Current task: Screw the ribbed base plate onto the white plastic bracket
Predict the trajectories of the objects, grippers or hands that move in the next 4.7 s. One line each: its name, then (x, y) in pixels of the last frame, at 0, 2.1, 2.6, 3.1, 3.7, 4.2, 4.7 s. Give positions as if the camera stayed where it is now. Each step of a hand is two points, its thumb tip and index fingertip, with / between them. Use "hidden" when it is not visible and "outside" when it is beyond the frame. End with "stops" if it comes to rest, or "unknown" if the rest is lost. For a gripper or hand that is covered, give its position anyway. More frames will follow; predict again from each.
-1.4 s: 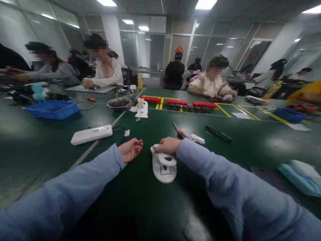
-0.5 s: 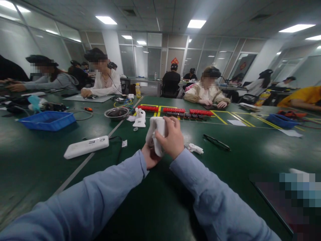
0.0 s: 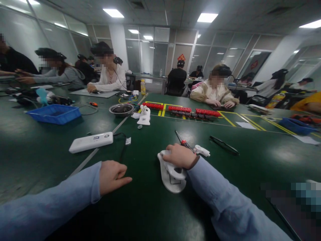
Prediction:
small white plastic hinge piece: (202, 151) (202, 151) (202, 151) (202, 151) (202, 144) (203, 140) (181, 149)
black cable with yellow tie: (123, 151) hidden hidden (93, 157) stops
right hand: (163, 156)/(167, 153) (179, 156)/(177, 159) (179, 157)/(177, 160) (179, 155)/(177, 157) (192, 144)/(192, 140) (199, 139)/(199, 140) (183, 138)/(178, 143)

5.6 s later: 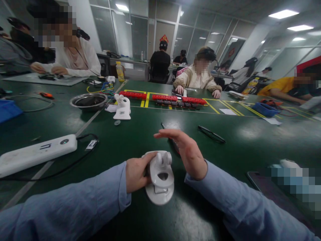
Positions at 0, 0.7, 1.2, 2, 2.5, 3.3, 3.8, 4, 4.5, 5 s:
white plastic clip bracket with ribbed base: (160, 181) (160, 183) (161, 208) (159, 163) (159, 169) (158, 176) (163, 176) stops
small white plastic hinge piece: (164, 160) (160, 164) (158, 151) (155, 138) (155, 138) (156, 139) hidden hidden hidden hidden
red and black screwdriver: (173, 141) (173, 141) (173, 141) (173, 141) (173, 141) (173, 141) (173, 141) (174, 142) (185, 133) (221, 131)
round metal washer: hidden hidden (156, 160) (169, 153) (158, 157) hidden hidden hidden hidden hidden
left hand: (156, 175)/(159, 156) (153, 182)/(152, 159) (139, 129)/(170, 148) (154, 156)/(149, 168) (155, 159)/(145, 168) (150, 161)/(142, 170) unknown
right hand: (182, 150)/(155, 143) (158, 144)/(154, 166) (153, 169)/(156, 166) (169, 155)/(172, 157) (163, 159)/(164, 159) (164, 159)/(155, 143) (165, 150)/(161, 139) (173, 136)/(174, 135) (185, 126)/(176, 120) (249, 109)/(214, 117)

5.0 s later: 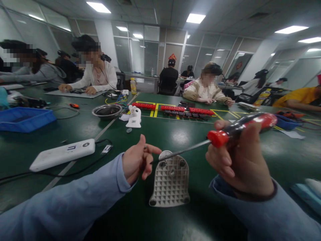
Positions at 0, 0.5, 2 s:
red and black screwdriver: (221, 137) (223, 153) (229, 144)
small screw: (146, 149) (150, 158) (157, 149)
left hand: (143, 135)/(158, 151) (147, 144)/(167, 163) (146, 138)/(149, 142)
right hand: (245, 119)/(216, 126) (250, 144)/(224, 144) (256, 132)/(231, 135)

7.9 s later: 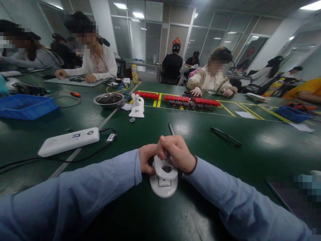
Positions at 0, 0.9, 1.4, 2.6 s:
white plastic clip bracket with ribbed base: (164, 178) (161, 161) (175, 130) (166, 176)
left hand: (160, 168)/(164, 155) (158, 159)/(158, 129) unknown
right hand: (161, 135)/(164, 158) (177, 120)/(172, 128) (188, 111)/(182, 115) (165, 145)/(161, 146)

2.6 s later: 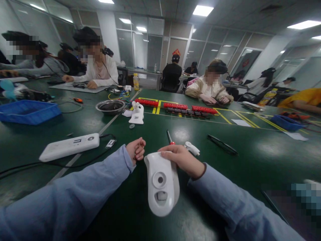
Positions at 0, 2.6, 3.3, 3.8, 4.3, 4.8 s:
white plastic clip bracket with ribbed base: (162, 183) (164, 189) (164, 189) (164, 189) (163, 186) (162, 159)
small white plastic hinge piece: (192, 149) (192, 149) (192, 149) (192, 149) (165, 160) (160, 138)
round metal washer: hidden hidden (163, 176) (179, 166) (190, 159) (162, 153)
left hand: (144, 136)/(145, 145) (128, 126)/(141, 135) (149, 132)/(170, 147) (149, 139)/(156, 145) (162, 178)/(162, 168) (161, 156)/(155, 160)
right hand: (161, 152)/(158, 153) (187, 162)/(187, 169) (159, 178)/(163, 179) unknown

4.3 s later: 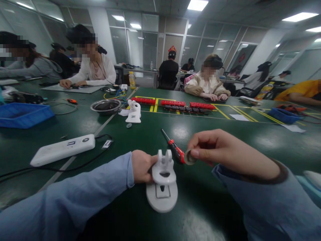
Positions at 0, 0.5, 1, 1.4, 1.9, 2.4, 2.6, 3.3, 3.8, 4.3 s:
white plastic clip bracket with ribbed base: (162, 185) (160, 158) (160, 165) (165, 172) stops
small white plastic hinge piece: (165, 159) (159, 136) (160, 137) hidden hidden hidden hidden hidden hidden hidden
red and black screwdriver: (174, 146) (174, 146) (174, 146) (174, 146) (176, 140) (213, 108) (217, 115) (215, 128) (212, 130) (211, 129)
round metal washer: (190, 157) (160, 152) hidden hidden hidden hidden hidden hidden hidden hidden
left hand: (162, 178)/(162, 166) (160, 155)/(154, 159) (155, 156)/(148, 164) unknown
right hand: (187, 153)/(190, 157) (165, 154)/(165, 154) (167, 155)/(163, 138) (167, 154)/(166, 145) (175, 142)/(172, 133) (213, 112)/(209, 106) (230, 104)/(217, 113) (222, 114)/(212, 123) (220, 115)/(210, 125) (218, 114)/(209, 125)

